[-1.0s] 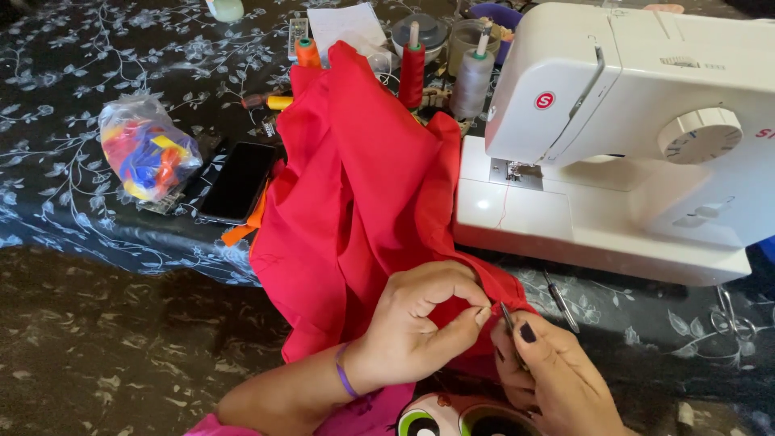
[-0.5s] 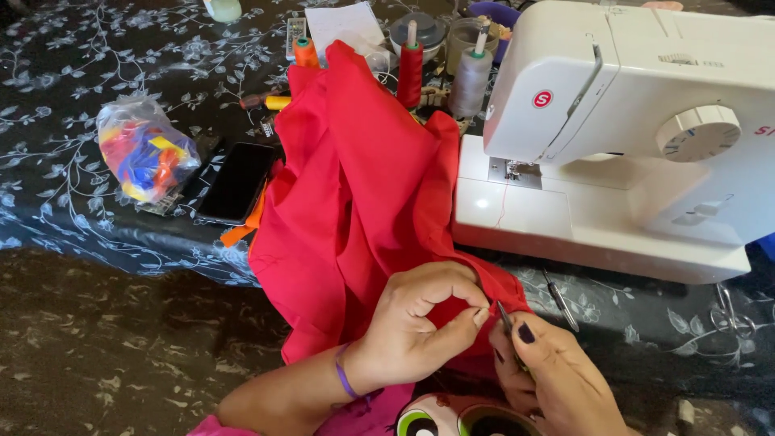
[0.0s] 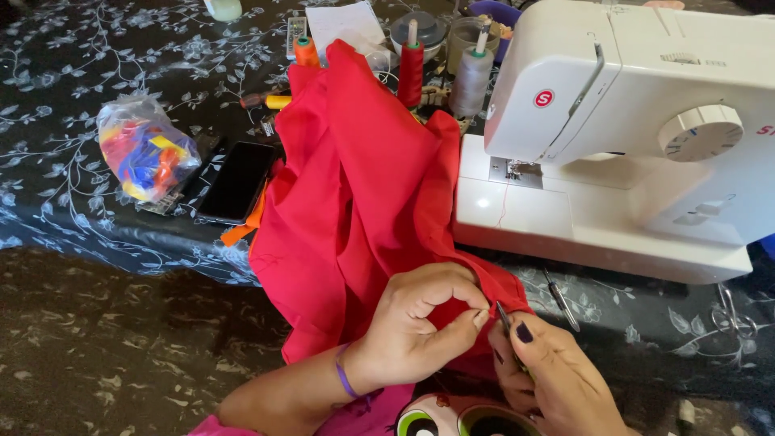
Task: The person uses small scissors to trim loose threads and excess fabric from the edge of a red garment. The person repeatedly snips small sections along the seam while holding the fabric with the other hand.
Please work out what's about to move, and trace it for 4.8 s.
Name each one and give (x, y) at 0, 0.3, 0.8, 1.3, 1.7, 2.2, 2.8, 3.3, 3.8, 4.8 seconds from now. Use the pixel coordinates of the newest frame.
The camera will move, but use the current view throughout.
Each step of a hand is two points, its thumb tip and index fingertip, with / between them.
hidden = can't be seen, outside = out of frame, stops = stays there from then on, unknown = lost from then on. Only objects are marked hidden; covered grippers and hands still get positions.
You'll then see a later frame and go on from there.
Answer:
red garment: (363, 212) (362, 212) (361, 213) (362, 215) (366, 213) (364, 215) (364, 219) (362, 221) (365, 224) (371, 227)
small thread snips: (509, 327) (506, 327) (504, 328) (560, 321) (536, 309) (547, 314) (575, 310) (531, 359) (549, 356) (601, 346)
left hand: (485, 307)/(483, 314) (482, 308)/(481, 315) (482, 309)/(481, 318) (480, 313)/(480, 317) (482, 314)/(483, 311) (472, 302)/(474, 298) (476, 311)/(479, 314) (462, 289)/(466, 287) (466, 278)/(476, 246) (503, 320)/(524, 309)
right hand: (513, 322)/(510, 360) (510, 322)/(517, 361) (510, 323)/(516, 361) (513, 319)/(516, 304) (508, 311)/(498, 313) (504, 318)/(514, 303) (534, 302)/(524, 301) (479, 359)/(513, 318) (524, 359)/(528, 348) (567, 340)/(551, 335)

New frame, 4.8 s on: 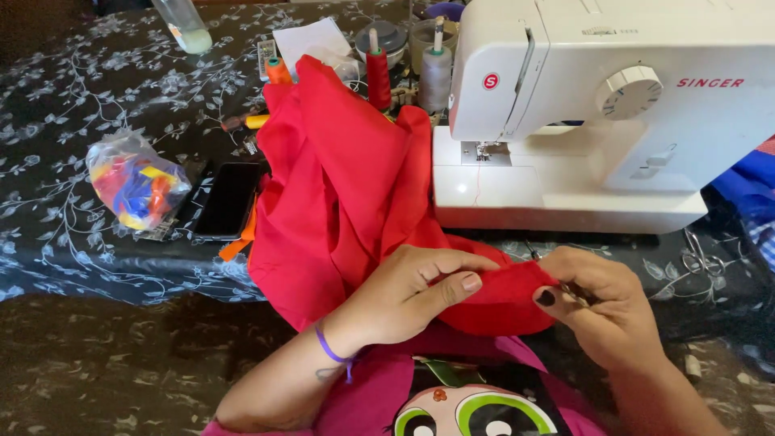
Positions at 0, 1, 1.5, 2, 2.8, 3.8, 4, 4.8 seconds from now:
small thread snips: (569, 291) (543, 263) (535, 249) (525, 250) (517, 231) (525, 239) (525, 242) (537, 223)
left hand: (477, 279)/(497, 269) (472, 289)/(480, 286) (457, 270)/(460, 272) (460, 270)/(457, 265) (459, 304)/(455, 295) (452, 299)/(458, 288) (453, 297)/(460, 285) (451, 280)/(452, 270)
right hand: (539, 290)/(526, 290) (506, 265)/(526, 284) (496, 292)/(495, 280) (490, 280)/(533, 274) (480, 247)/(479, 251) (491, 270)/(485, 261) (489, 272)/(482, 273) (510, 232)/(509, 225)

